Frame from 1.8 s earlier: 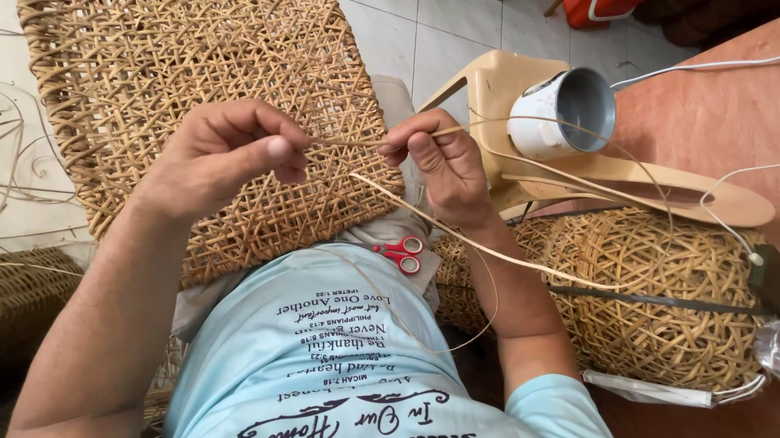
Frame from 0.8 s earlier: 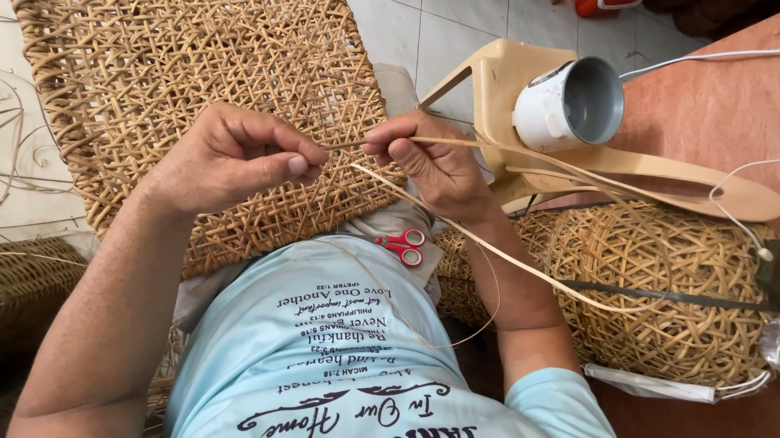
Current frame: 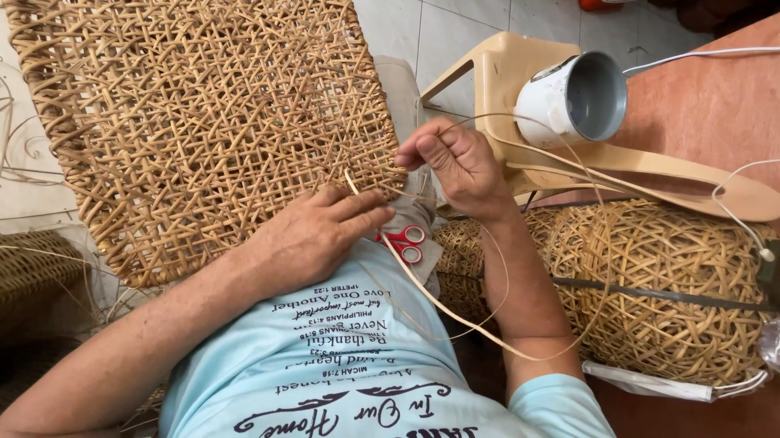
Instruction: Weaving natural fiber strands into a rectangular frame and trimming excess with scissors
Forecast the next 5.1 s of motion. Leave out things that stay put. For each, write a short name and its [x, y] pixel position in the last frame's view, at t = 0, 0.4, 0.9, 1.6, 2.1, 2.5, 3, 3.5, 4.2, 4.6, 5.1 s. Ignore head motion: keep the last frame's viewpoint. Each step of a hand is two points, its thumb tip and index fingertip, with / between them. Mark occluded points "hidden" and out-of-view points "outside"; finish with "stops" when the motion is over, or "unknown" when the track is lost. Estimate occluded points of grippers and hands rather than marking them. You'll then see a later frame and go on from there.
long thin rattan strand: [548, 358] [546, 315] [530, 297] [524, 291] [523, 290] [547, 334] [550, 333] [545, 332] [549, 353] [528, 372] [560, 373]
left hand: [355, 230]/[390, 208] [368, 237]/[400, 226] [381, 236]/[409, 225] [385, 236]/[420, 224] [385, 237]/[421, 227] [381, 251]/[414, 246] [316, 218]/[332, 208] [301, 196]/[309, 170] [333, 212]/[348, 196] [317, 210]/[325, 184] [323, 191]/[341, 159]
right hand: [416, 136]/[398, 150] [387, 128]/[380, 152] [353, 128]/[358, 158] [335, 129]/[347, 155] [333, 137]/[342, 161] [367, 171]/[361, 180] [382, 183]/[372, 189] [385, 182]/[379, 197] [376, 181]/[361, 177] [377, 193]/[364, 190] [404, 188]/[381, 189]

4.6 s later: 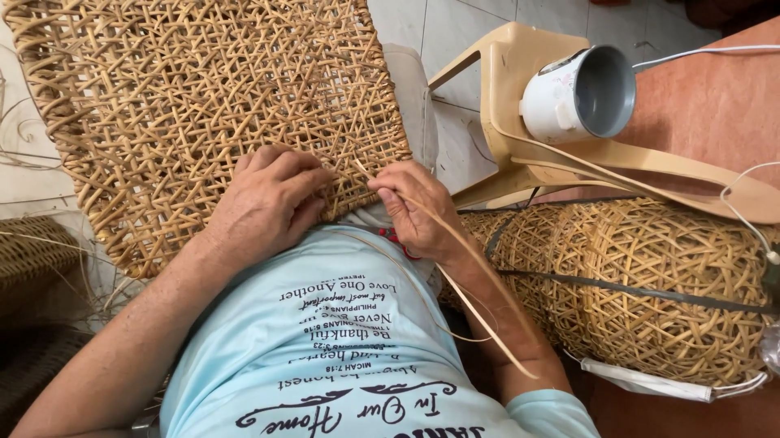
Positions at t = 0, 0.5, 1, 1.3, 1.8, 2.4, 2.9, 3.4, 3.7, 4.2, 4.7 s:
long thin rattan strand: [533, 375] [566, 378] [515, 417] [519, 416] [529, 422] [554, 382] [537, 318] [520, 304] [520, 300] [524, 295] [509, 292]
left hand: [321, 205]/[329, 178] [328, 186]/[347, 153] [330, 238]/[343, 228] [336, 241]/[344, 230] [330, 221]/[338, 187] [365, 250]/[391, 213] [386, 257]/[399, 211] [386, 258]/[402, 217] stops
right hand: [383, 189]/[369, 186] [412, 185]/[388, 185] [367, 213]/[352, 207] [363, 220]/[353, 208] [382, 213]/[373, 205] [417, 178]/[408, 169] [379, 153]/[374, 150] [366, 165]/[365, 166] [364, 161]/[370, 163] [372, 152]/[372, 156] [353, 151]/[366, 160]

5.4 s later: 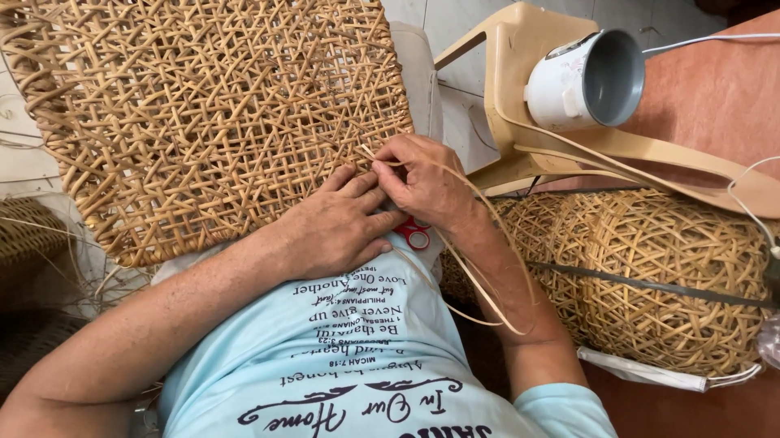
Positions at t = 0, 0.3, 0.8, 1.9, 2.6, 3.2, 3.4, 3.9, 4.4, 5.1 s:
long thin rattan strand: [524, 332] [509, 341] [507, 349] [506, 347] [508, 348] [515, 342] [511, 344] [513, 343] [533, 349] [543, 329]
left hand: [391, 248]/[404, 215] [355, 215]/[362, 189] [346, 164]/[332, 138] [346, 171]/[324, 121] [335, 166]/[341, 142] [353, 166]/[329, 141] [353, 165]/[331, 141] [349, 165]/[336, 136] [343, 170]/[331, 128] [333, 181]/[312, 146]
right hand: [375, 162]/[376, 161] [369, 166]/[373, 163] [375, 164]/[385, 167] [372, 170]/[383, 178] [374, 172]/[375, 173] [379, 167]/[384, 174] [376, 169]/[378, 171] [371, 160]/[378, 168] [391, 159]/[395, 166] [382, 153]/[387, 162]

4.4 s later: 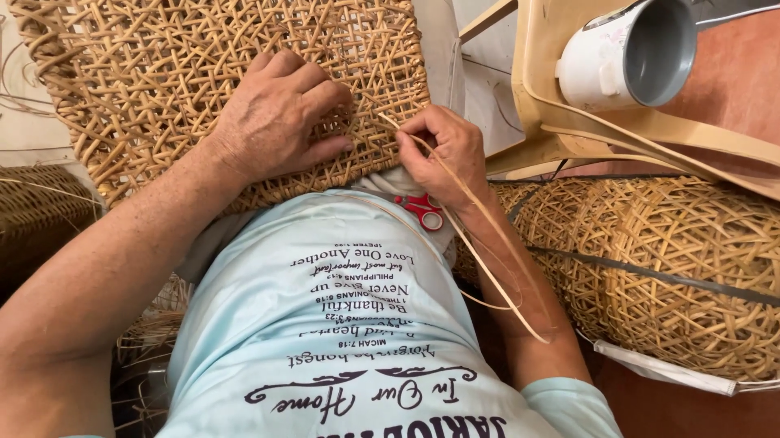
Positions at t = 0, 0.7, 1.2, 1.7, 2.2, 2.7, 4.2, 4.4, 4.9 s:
long thin rattan strand: [545, 341] [557, 321] [545, 329] [537, 331] [536, 331] [532, 332] [497, 340] [503, 339] [506, 337]
left hand: [353, 145]/[342, 100] [343, 157]/[322, 119] [343, 154]/[339, 115] [308, 115]/[297, 92] [325, 110]/[302, 102] [323, 109]/[303, 103] [345, 127]/[344, 118] [353, 127]/[338, 105] [349, 101]/[340, 94]
right hand: [403, 135]/[408, 143] [395, 128]/[399, 137] [389, 132]/[391, 134] [391, 131]/[394, 135] [391, 131]/[396, 135] [390, 132]/[396, 138] [379, 130]/[384, 126] stops

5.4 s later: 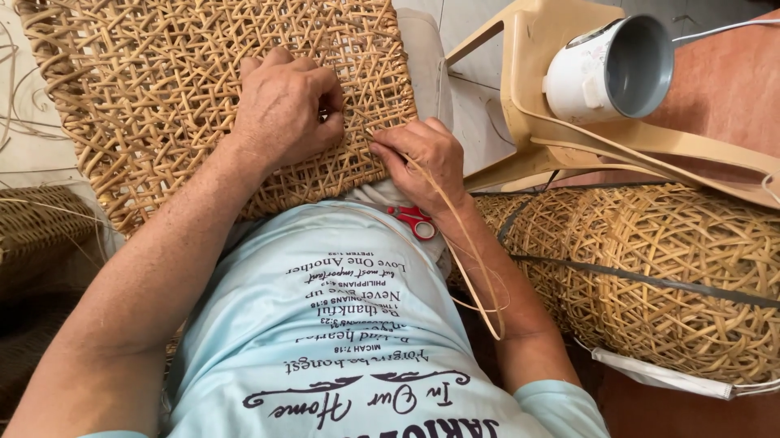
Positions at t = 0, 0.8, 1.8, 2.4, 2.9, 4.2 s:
long thin rattan strand: [500, 337] [516, 331] [537, 321] [527, 334] [543, 321] [526, 377]
left hand: [337, 115]/[331, 105] [316, 139]/[323, 127] [308, 138]/[311, 136] [310, 137]/[321, 130] [317, 136]/[328, 109] [313, 204]/[335, 185]
right hand: [372, 145]/[376, 138] [371, 145]/[378, 145] [386, 152]/[391, 155] [396, 151]/[400, 154] [394, 155]/[399, 158] [370, 200]/[381, 204]

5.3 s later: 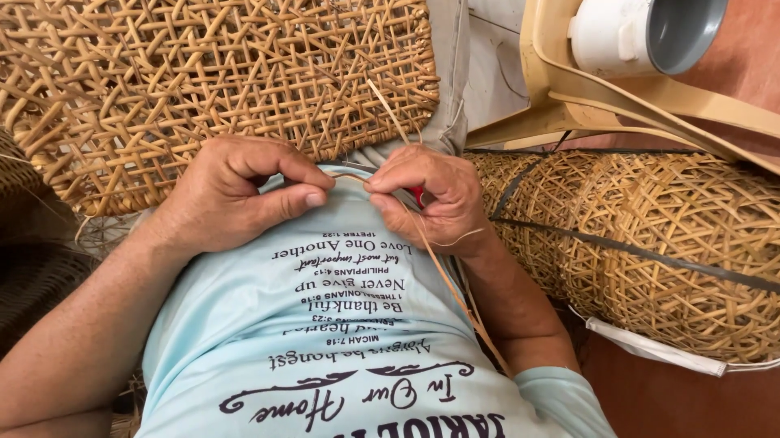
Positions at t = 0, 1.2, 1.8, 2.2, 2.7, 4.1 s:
long thin rattan strand: [485, 337] [536, 371] [607, 363] [587, 362] [512, 341] [579, 288]
left hand: [323, 203]/[330, 187] [339, 191]/[342, 177] [360, 200]/[394, 151] [390, 209]/[413, 176] [393, 204]/[413, 168] [408, 201]/[443, 155]
right hand: [370, 198]/[376, 190] [372, 208]/[372, 199] [402, 109]/[406, 104] [396, 100]/[396, 98] [398, 93]/[390, 97] [406, 85]/[395, 86]

